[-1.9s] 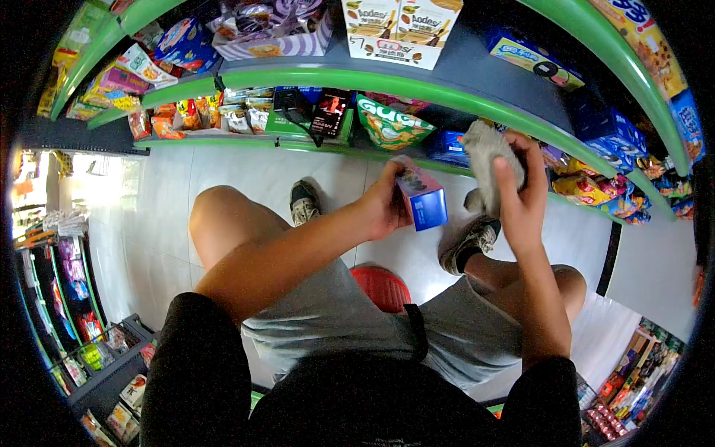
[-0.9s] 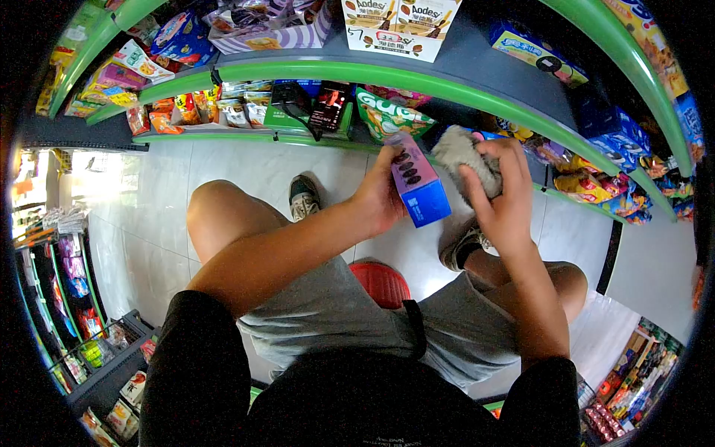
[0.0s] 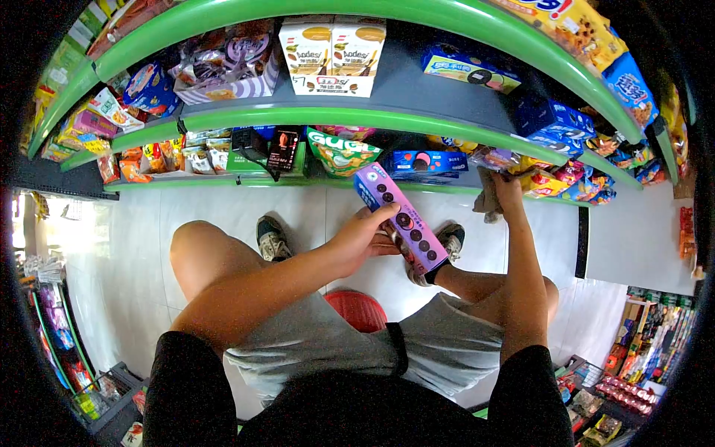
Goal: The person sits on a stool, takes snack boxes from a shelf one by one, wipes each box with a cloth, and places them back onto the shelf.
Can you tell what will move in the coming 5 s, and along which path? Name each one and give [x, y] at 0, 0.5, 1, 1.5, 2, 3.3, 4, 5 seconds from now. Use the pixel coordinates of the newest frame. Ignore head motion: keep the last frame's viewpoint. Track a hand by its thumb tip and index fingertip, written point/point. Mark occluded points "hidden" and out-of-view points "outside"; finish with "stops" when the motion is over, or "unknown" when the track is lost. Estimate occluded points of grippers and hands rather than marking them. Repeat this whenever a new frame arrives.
grey cleaning cloth: [488, 196] [522, 188] [534, 186] [527, 191] [508, 195] [348, 237] [348, 248] [407, 184]
purple and blue Oreo box: [402, 218] [436, 168] [443, 153] [458, 164] [427, 161] stops
green and blue Oreo box: [471, 69] [471, 69] [471, 69] [471, 69] [480, 70] [361, 177] [365, 180] [391, 228]
left hand: [396, 206]/[402, 216] [424, 190]/[423, 162] [439, 169]/[441, 146] [474, 196]/[487, 178] [460, 82]/[467, 54] [339, 199]/[364, 199] [337, 203]/[366, 203] [397, 246]/[386, 218]
right hand: [492, 172]/[495, 171] [528, 164]/[528, 158] [545, 162]/[543, 164] [536, 168]/[535, 172] [515, 172]/[517, 171] [355, 253]/[362, 217] [352, 260]/[350, 229] [406, 183]/[416, 166]

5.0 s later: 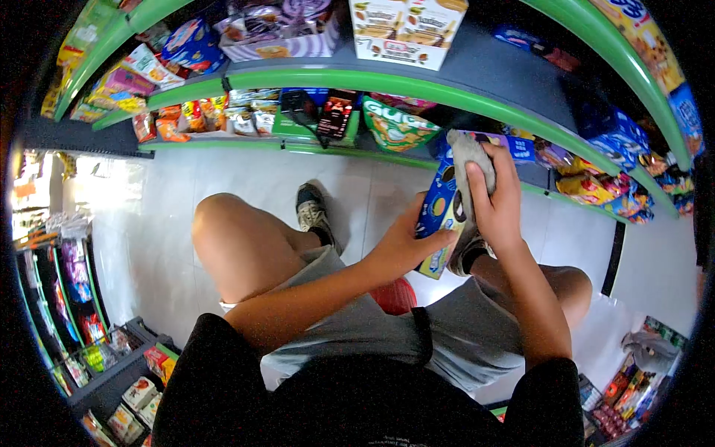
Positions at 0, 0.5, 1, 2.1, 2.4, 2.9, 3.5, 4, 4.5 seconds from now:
grey cleaning cloth: [471, 168] [504, 166] [459, 187] [506, 150] [524, 160] [414, 233] [459, 188] [514, 152] [419, 232]
green and blue Oreo box: [445, 212] [457, 221] [421, 171] [455, 225] [460, 217] [417, 163] [437, 209] [450, 227] [410, 168]
left hand: [454, 233]/[444, 201] [449, 243]/[449, 210] [406, 166]/[429, 174] [463, 248]/[453, 215] [456, 234]/[453, 209] [396, 155]/[430, 174] [428, 188]/[449, 201] [458, 244]/[455, 210] [396, 155]/[423, 172]
right hand: [471, 167]/[483, 150] [514, 142]/[518, 138] [454, 216]/[469, 169] [501, 148]/[517, 128] [539, 136]/[539, 129] [419, 261]/[420, 230] [451, 206]/[461, 175] [512, 146]/[520, 130] [427, 256]/[429, 222]

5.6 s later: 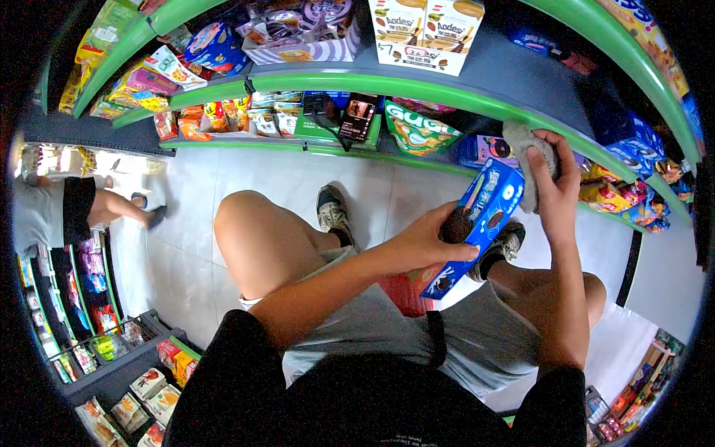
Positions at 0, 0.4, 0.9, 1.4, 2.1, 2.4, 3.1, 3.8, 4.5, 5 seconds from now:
grey cleaning cloth: [528, 160] [497, 196] [504, 191] [513, 176] [431, 219] [440, 208] [508, 208] [514, 226] [541, 202] [538, 194]
green and blue Oreo box: [471, 229] [466, 214] [469, 228] [439, 219] [398, 188] [400, 193] [422, 179] [464, 165] [507, 153] [510, 145]
left hand: [477, 249]/[477, 215] [465, 243]/[452, 194] [462, 254]/[460, 209] [420, 177]/[449, 192] [396, 179]/[434, 186] [402, 177]/[430, 174] [397, 154]/[418, 164] [409, 149]/[422, 156] [485, 156]/[477, 151] [492, 150]/[487, 154]
right hand: [531, 152]/[535, 138] [496, 201]/[500, 174] [501, 182]/[506, 164] [510, 168]/[517, 152] [430, 248]/[436, 217] [439, 238]/[447, 207] [527, 177]/[512, 167] [516, 186]/[517, 163] [557, 166]/[548, 168] [558, 164]/[562, 160]

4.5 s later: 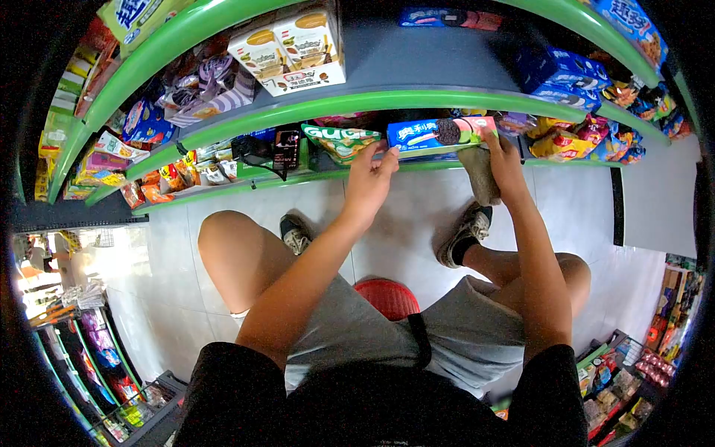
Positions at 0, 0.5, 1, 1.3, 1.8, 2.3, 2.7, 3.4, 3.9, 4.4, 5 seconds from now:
grey cleaning cloth: [480, 173] [478, 166] [473, 168] [487, 171] [501, 169] [477, 110] [480, 146] [415, 208] [394, 212] [390, 196] [393, 195]
green and blue Oreo box: [440, 135] [443, 127] [443, 127] [442, 131] [457, 126] stops
pink and blue Oreo box: [450, 19] [450, 19] [450, 19] [450, 19] [450, 19] [463, 18] [435, 57] [357, 196] [355, 202] [353, 200] [334, 187]
left hand: [395, 148]/[391, 146] [406, 140]/[407, 145] [407, 142]/[404, 145] [398, 142]/[381, 132] [422, 119]/[424, 90] [435, 24]/outside [395, 91]/[390, 53] [370, 225]/[364, 195] [361, 220]/[376, 206] [357, 232]/[376, 207] [331, 205]/[363, 194]
right hand: [484, 132]/[480, 137] [489, 130]/[496, 124] [483, 131]/[497, 121] [492, 131]/[510, 122] [520, 115]/[491, 116] [511, 96]/[469, 88] [483, 150]/[456, 125] [411, 203]/[415, 175] [389, 193]/[386, 165] [386, 196]/[391, 154] [401, 178]/[377, 191]

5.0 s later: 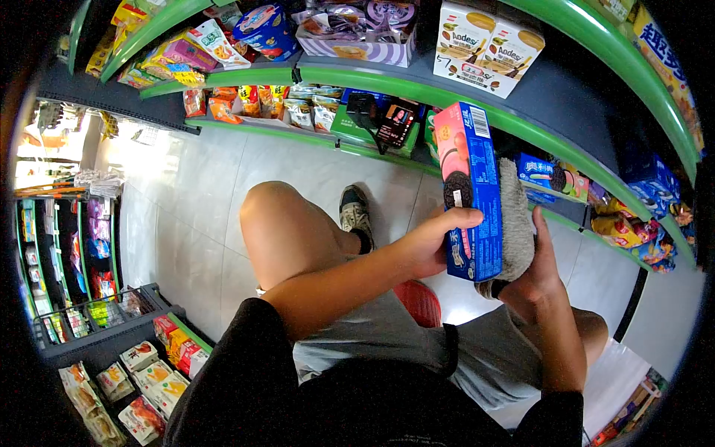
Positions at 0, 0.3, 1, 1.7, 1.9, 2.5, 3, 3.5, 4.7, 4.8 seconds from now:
grey cleaning cloth: [513, 221] [549, 222] [514, 258] [541, 208] [538, 214] [457, 256] [530, 201] [571, 198] [530, 210] [541, 205]
pink and blue Oreo box: [469, 191] [467, 196] [486, 213] [471, 213] [469, 207] [477, 207] [476, 252] [490, 252] [478, 247] [481, 250]
left hand: [479, 211]/[495, 211] [485, 220]/[487, 205] [497, 248]/[500, 224] [486, 229]/[485, 218] [469, 195]/[484, 211] [462, 193]/[478, 206] [489, 237]/[487, 248] [498, 263]/[492, 228] [486, 218]/[492, 224] [493, 233]/[495, 227]
right hand: [530, 211]/[496, 211] [562, 215]/[556, 197] [521, 217]/[496, 214] [543, 219]/[543, 193] [522, 233]/[533, 201] [451, 279]/[473, 252] [516, 210]/[539, 194] [569, 192]/[584, 174] [514, 222]/[537, 207] [531, 210]/[552, 199]

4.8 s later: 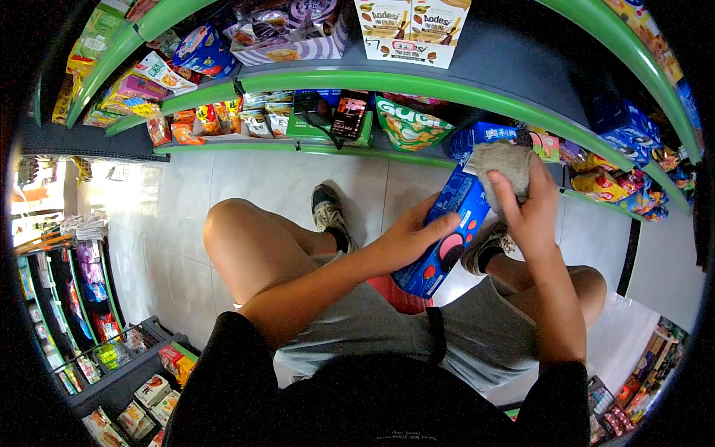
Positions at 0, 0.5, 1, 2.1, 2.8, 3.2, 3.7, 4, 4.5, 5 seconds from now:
grey cleaning cloth: [500, 171] [530, 162] [436, 243] [521, 166] [424, 257] [438, 230] [503, 170] [538, 161] [480, 205] [482, 205]
pink and blue Oreo box: [446, 229] [453, 224] [426, 184] [450, 230] [435, 190] [443, 201] [444, 229] [463, 216] [440, 211] [439, 213]
left hand: [452, 209]/[457, 202] [463, 244]/[457, 206] [419, 168]/[438, 184] [466, 240]/[457, 210] [416, 166]/[446, 190] [423, 175]/[450, 194] [459, 218]/[461, 214] [452, 247]/[455, 208] [440, 225]/[437, 189] [434, 226]/[438, 195]
right hand: [490, 178]/[513, 163] [521, 158]/[537, 141] [439, 264]/[453, 227] [513, 164]/[532, 148] [431, 281]/[444, 240] [437, 255]/[458, 216] [495, 174]/[516, 161] [530, 156]/[546, 141] [470, 220]/[486, 182] [471, 213]/[490, 179]

